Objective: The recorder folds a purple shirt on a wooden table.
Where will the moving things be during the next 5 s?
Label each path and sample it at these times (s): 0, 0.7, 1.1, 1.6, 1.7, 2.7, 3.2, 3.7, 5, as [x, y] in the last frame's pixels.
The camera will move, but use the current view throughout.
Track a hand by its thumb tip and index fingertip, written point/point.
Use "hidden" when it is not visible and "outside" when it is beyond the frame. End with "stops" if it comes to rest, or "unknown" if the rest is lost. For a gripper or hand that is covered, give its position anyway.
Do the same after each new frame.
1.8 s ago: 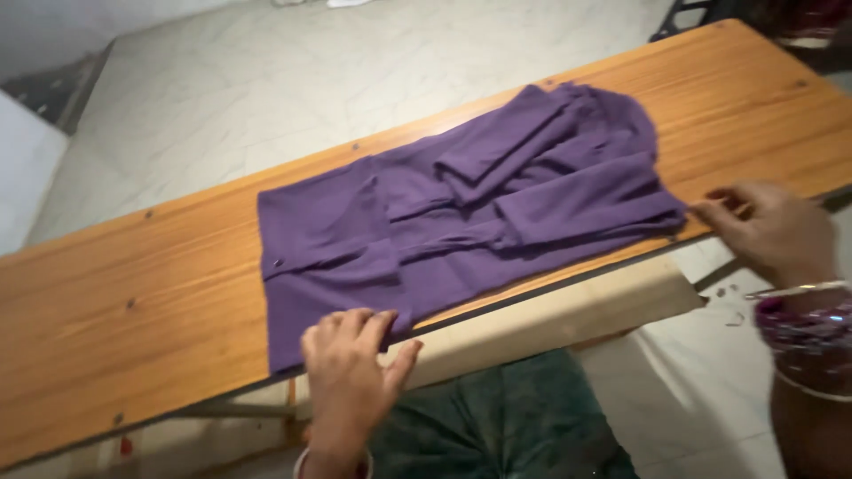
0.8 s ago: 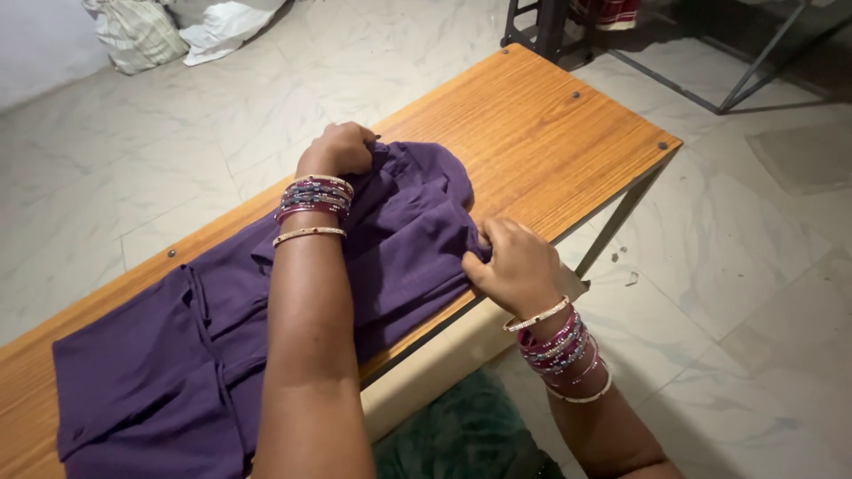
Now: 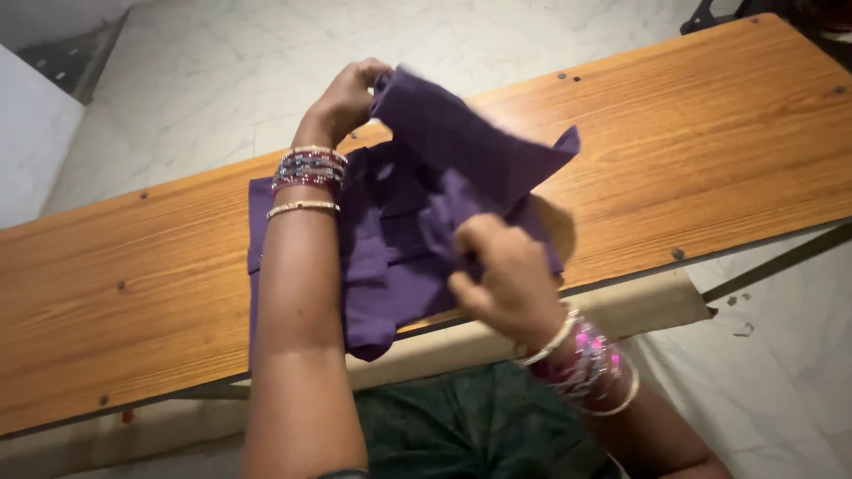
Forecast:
purple shirt: [413, 220] [400, 229] [406, 223] [395, 231] [396, 231] [386, 217] [390, 204] [465, 185] [465, 201]
left hand: [399, 104]/[402, 101] [430, 179]/[417, 163] [386, 149]/[361, 117] [330, 143]/[351, 137] [325, 162]/[348, 164] [342, 248]/[330, 204] [303, 225]/[300, 213] [472, 126]/[449, 98] [462, 296]/[462, 274]
right hand: [460, 266]/[464, 241] [412, 288]/[410, 265] [478, 132]/[481, 118] [444, 160]/[437, 153] [447, 184]/[437, 174] [415, 221]/[403, 176] [408, 220]/[402, 168] [483, 80]/[450, 113] [502, 152]/[510, 115]

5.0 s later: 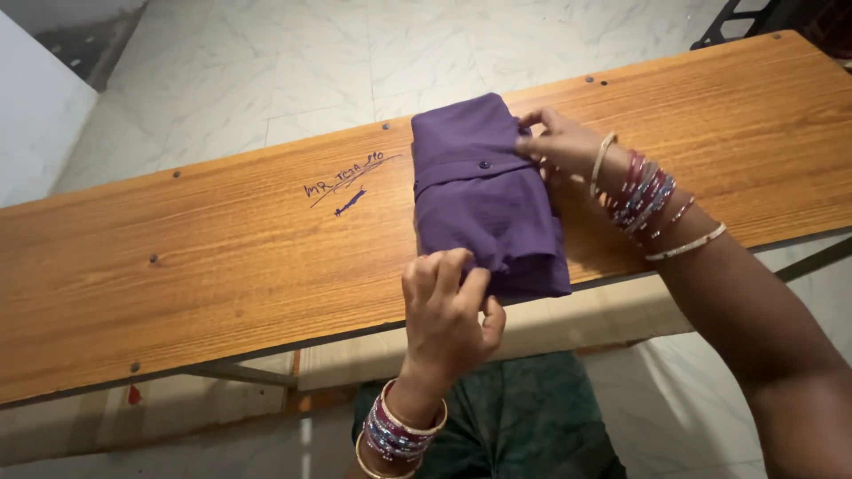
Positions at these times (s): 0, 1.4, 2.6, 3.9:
purple shirt: [486, 197] [422, 227] [395, 221] [448, 220]
left hand: [486, 287]/[487, 265] [435, 293]/[421, 250] [255, 233]/[249, 215] [389, 333]/[355, 279]
right hand: [517, 152]/[525, 117] [500, 147]/[501, 128] [506, 158]/[498, 145] [632, 154]/[657, 98]

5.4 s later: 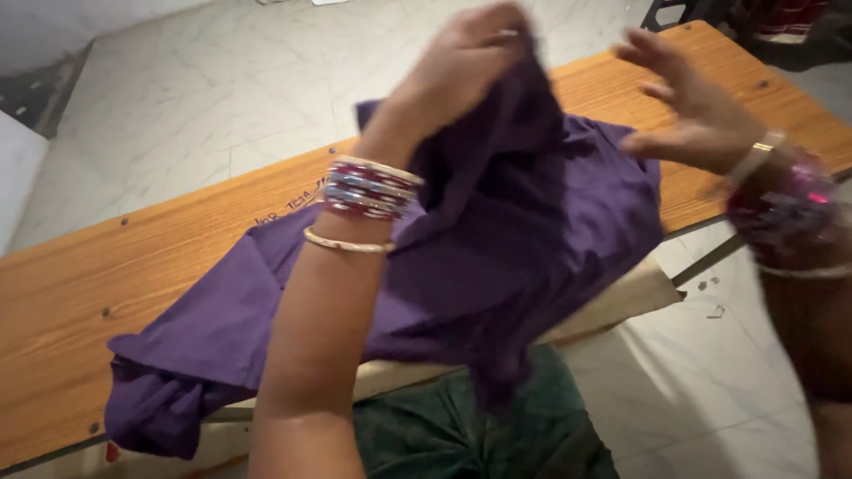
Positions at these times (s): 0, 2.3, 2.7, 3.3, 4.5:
purple shirt: [459, 253] [471, 290] [469, 231] [470, 259] [472, 236]
left hand: [503, 40]/[512, 30] [42, 364]/[71, 345] [197, 184]/[205, 197] [238, 186]/[212, 174] [287, 335]/[244, 293]

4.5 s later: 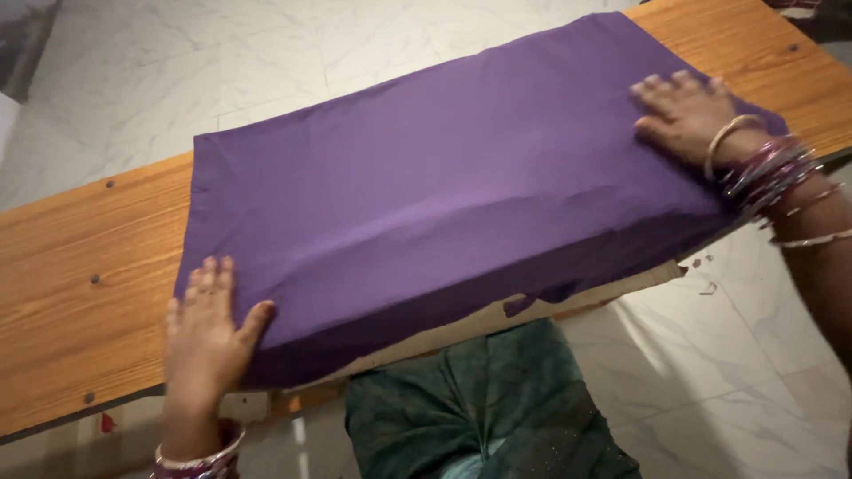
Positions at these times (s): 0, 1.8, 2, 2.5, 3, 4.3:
purple shirt: [466, 193] [466, 193] [466, 193] [455, 218] [458, 223] [453, 188]
left hand: [273, 302]/[228, 260] [213, 439]/[182, 415] [274, 424]/[244, 386] [268, 405]/[266, 382] [244, 441]/[229, 422] [299, 272]/[275, 222]

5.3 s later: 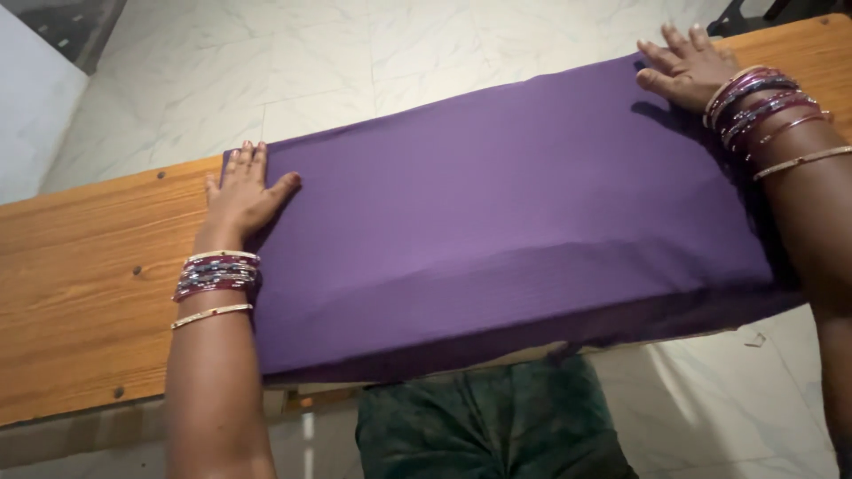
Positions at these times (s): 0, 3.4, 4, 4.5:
purple shirt: [506, 220] [489, 167] [485, 157] [480, 154]
left hand: [298, 172]/[259, 139] [229, 260]/[220, 242] [209, 308]/[218, 277] [190, 292]/[185, 283]

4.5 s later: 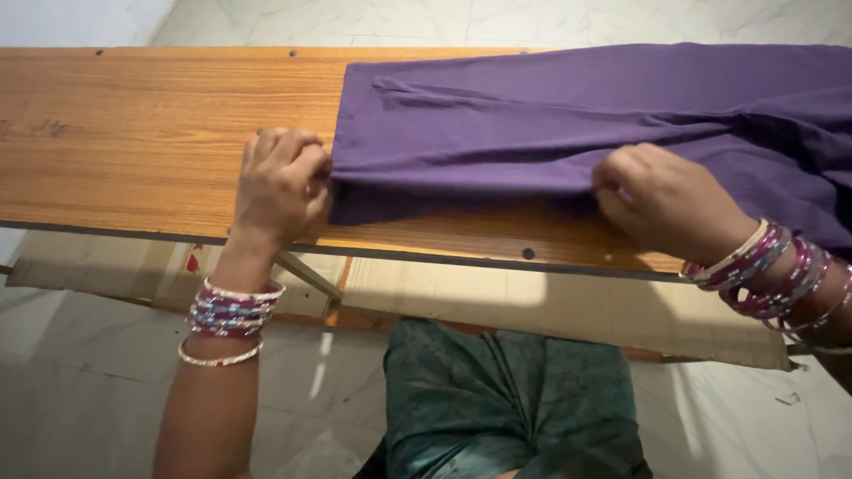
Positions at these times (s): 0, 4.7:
purple shirt: [592, 130] [606, 164]
left hand: [323, 171]/[322, 161] [341, 146]/[348, 128]

